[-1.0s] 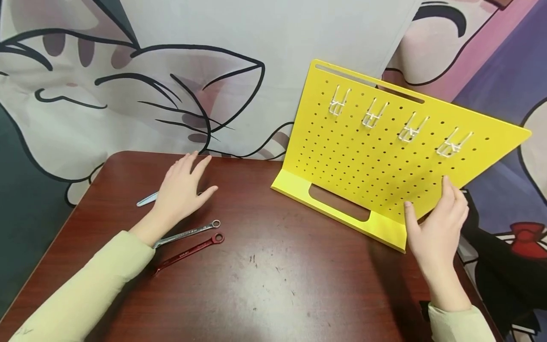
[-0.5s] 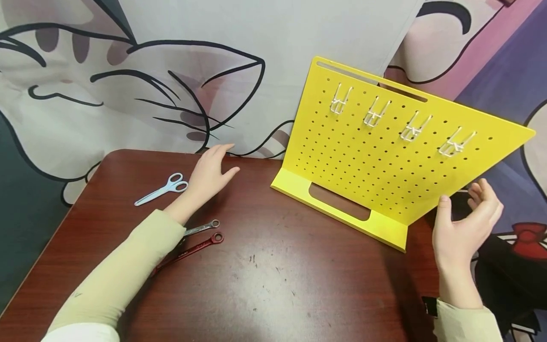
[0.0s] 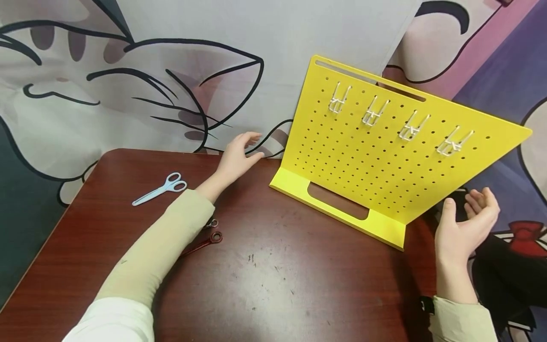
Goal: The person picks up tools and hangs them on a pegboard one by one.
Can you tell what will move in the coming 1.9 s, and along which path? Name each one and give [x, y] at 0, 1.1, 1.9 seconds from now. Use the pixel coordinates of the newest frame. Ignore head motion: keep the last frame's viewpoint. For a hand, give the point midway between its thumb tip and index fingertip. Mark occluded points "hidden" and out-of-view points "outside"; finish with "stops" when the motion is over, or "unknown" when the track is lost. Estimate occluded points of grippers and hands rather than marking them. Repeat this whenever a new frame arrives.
yellow pegboard: [373, 147] [372, 148] [356, 148]
left hand: [261, 144] [292, 138] [273, 142]
right hand: [472, 194] [444, 189] [426, 183]

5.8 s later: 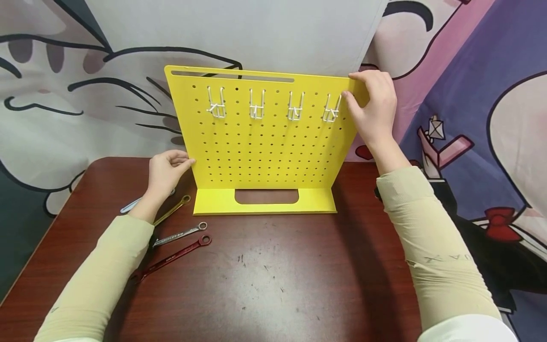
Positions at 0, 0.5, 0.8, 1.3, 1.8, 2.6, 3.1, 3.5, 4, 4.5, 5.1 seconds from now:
light blue scissors: [135, 203] [135, 203] [135, 203] [135, 203] [153, 193] [151, 194] [152, 196] [161, 189] [170, 168] [175, 151] [190, 132]
left hand: [190, 158] [187, 160] [173, 171] [151, 189] [145, 195] [143, 199] [146, 199] [156, 191] [165, 171] [171, 154] [188, 135]

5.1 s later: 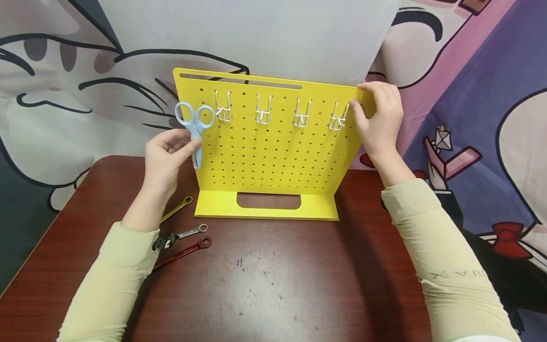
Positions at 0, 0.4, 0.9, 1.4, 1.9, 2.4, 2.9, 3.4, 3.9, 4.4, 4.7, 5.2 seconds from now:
light blue scissors: [196, 134] [204, 131] [214, 132] [218, 132] stops
left hand: [194, 138] [203, 135] [214, 137] [217, 137] [207, 154] [186, 182] [171, 204] [169, 213] stops

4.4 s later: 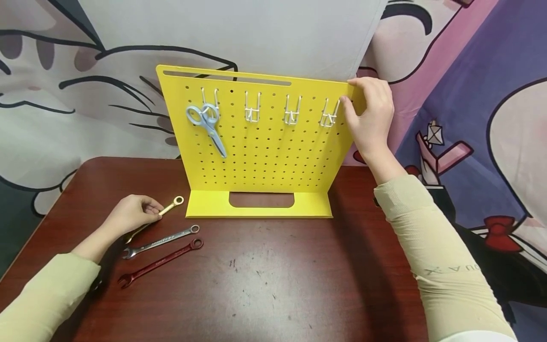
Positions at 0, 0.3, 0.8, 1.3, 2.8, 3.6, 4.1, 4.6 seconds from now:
gold wrench: [156, 217] [156, 215] [156, 215] [160, 199] [222, 160] [243, 146] [247, 144] [252, 141]
left hand: [158, 216] [158, 216] [158, 216] [162, 199] [221, 156] [243, 142] [247, 137] [251, 135]

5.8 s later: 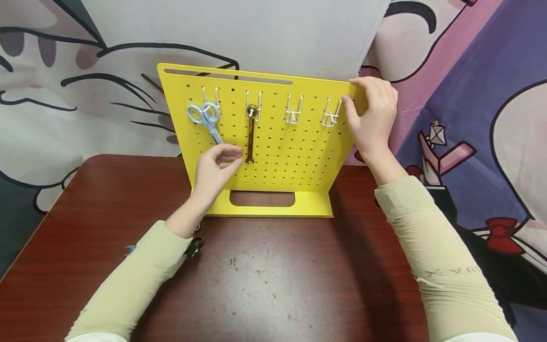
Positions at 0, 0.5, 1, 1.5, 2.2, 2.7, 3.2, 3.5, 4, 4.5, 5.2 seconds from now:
silver wrench: [131, 250] [131, 250] [131, 250] [131, 250] [167, 236] [167, 237] [166, 233] [169, 228] [191, 212] [214, 195] [248, 175]
left hand: [240, 155] [214, 187] [186, 207] [170, 224] [171, 235] [171, 238] [168, 235] [173, 229] [192, 211] [214, 192] [248, 169]

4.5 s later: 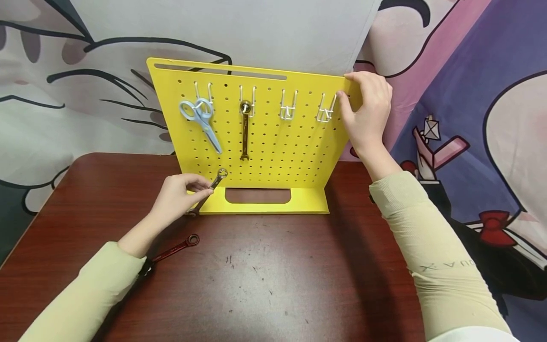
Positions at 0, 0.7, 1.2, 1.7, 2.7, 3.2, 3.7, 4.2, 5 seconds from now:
silver wrench: [209, 193] [243, 172] [263, 156] [277, 147] [281, 141] [282, 136] stops
left hand: [209, 190] [243, 166] [264, 150] [278, 139] [282, 132] [280, 132] [269, 151] [238, 187] [187, 233]

